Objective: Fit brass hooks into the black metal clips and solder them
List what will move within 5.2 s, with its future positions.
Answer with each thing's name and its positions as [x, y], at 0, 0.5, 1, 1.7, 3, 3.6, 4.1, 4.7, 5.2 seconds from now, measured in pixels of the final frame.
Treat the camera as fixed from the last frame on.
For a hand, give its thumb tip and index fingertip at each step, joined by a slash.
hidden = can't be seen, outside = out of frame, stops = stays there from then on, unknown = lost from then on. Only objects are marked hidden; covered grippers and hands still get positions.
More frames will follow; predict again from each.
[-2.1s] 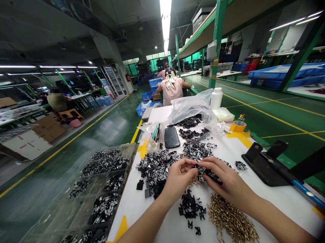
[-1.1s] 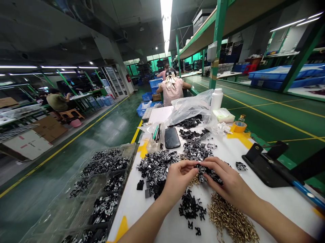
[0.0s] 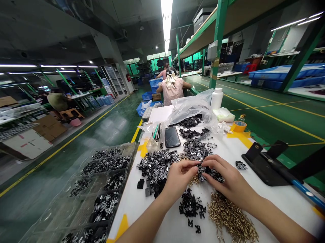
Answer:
left hand: [199, 168]/[201, 161] [200, 168]/[202, 162] [201, 169]/[203, 163] [200, 170]/[203, 163] [199, 170]/[203, 166] [198, 171]/[203, 167] [198, 173]/[203, 169] [198, 174]/[202, 168] [196, 173]/[197, 167]
right hand: [207, 174]/[202, 168] [208, 175]/[203, 169] [207, 175]/[202, 169] [208, 176]/[202, 172] [209, 175]/[202, 171] [212, 174]/[202, 168] [210, 179]/[200, 175] [211, 178]/[199, 175] [209, 181]/[198, 177]

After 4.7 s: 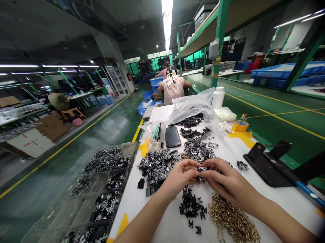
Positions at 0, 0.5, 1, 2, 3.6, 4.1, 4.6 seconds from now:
blue-handled soldering iron: [298, 183] [298, 183] [298, 183] [298, 183] [298, 183] [301, 200] [309, 220]
left hand: [199, 174]/[202, 168] [197, 174]/[198, 167] [193, 169]/[200, 163] [201, 174]/[199, 164] [202, 176]/[195, 170] [202, 176]/[197, 169] [203, 176]/[199, 170]
right hand: [212, 179]/[200, 175] [210, 182]/[199, 177] [211, 177]/[203, 175] [208, 173]/[203, 165] unknown

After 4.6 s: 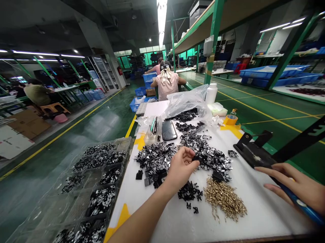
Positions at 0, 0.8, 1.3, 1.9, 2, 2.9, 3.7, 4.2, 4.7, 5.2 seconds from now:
blue-handled soldering iron: [284, 189] [256, 185] [259, 186] [258, 185] [259, 185] [253, 186] [255, 183] [272, 178] [292, 173] [280, 168]
small black clip assembly: [196, 159] [198, 161] [198, 161] [198, 161] [198, 161] [199, 164] [199, 164] [198, 161] [196, 158] [195, 157]
left hand: [199, 162]/[196, 157] [201, 164]/[198, 159] [201, 165]/[199, 160] [201, 166]/[199, 160] [201, 166]/[199, 161] [200, 169]/[202, 162] [203, 169]/[201, 163] [201, 165]/[197, 159] [200, 161]/[194, 155] [198, 161]/[193, 155]
right hand: [263, 183]/[253, 170] [247, 188]/[236, 188] [248, 189]/[238, 187] [249, 186]/[239, 188] [248, 186]/[239, 188] [243, 189]/[235, 189] [244, 184]/[237, 187] [263, 178]/[253, 179] [282, 171]/[271, 165] [271, 168]/[260, 160]

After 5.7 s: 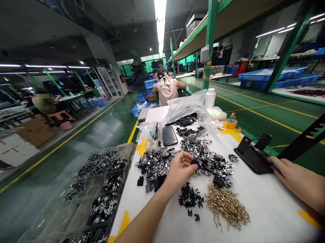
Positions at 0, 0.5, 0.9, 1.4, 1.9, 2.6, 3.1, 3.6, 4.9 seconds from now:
blue-handled soldering iron: [278, 169] [274, 165] stops
small black and silver metal clip: hidden hidden hidden hidden [205, 167] [213, 153] [199, 158] [198, 158] hidden

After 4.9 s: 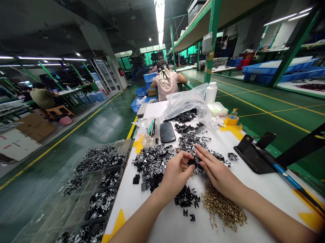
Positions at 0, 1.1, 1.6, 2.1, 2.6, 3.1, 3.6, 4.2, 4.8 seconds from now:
small black clip assembly: [191, 162] [192, 162] [212, 186] [206, 177] [193, 162] stops
left hand: [193, 166]/[194, 161] [193, 166]/[194, 160] [212, 192]/[217, 183] [208, 181]/[211, 173] [194, 165]/[195, 159] stops
right hand: [201, 165]/[193, 149] [205, 158]/[194, 150] [206, 153]/[194, 152] [200, 161]/[189, 157] [200, 160]/[193, 157] stops

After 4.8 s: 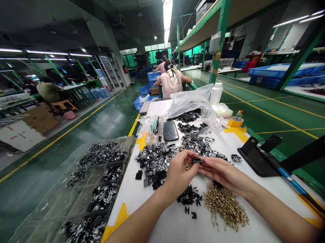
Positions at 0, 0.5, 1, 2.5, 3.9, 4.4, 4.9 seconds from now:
left hand: [198, 164]/[200, 159] [197, 164]/[200, 159] [197, 164]/[200, 160] [197, 164]/[200, 160] [196, 155]/[198, 151] [197, 158]/[199, 154] [199, 161]/[200, 156]
right hand: [205, 159]/[197, 157] [205, 160]/[196, 157] [205, 159]/[196, 157] [205, 160]/[196, 157] [206, 166]/[202, 157] stops

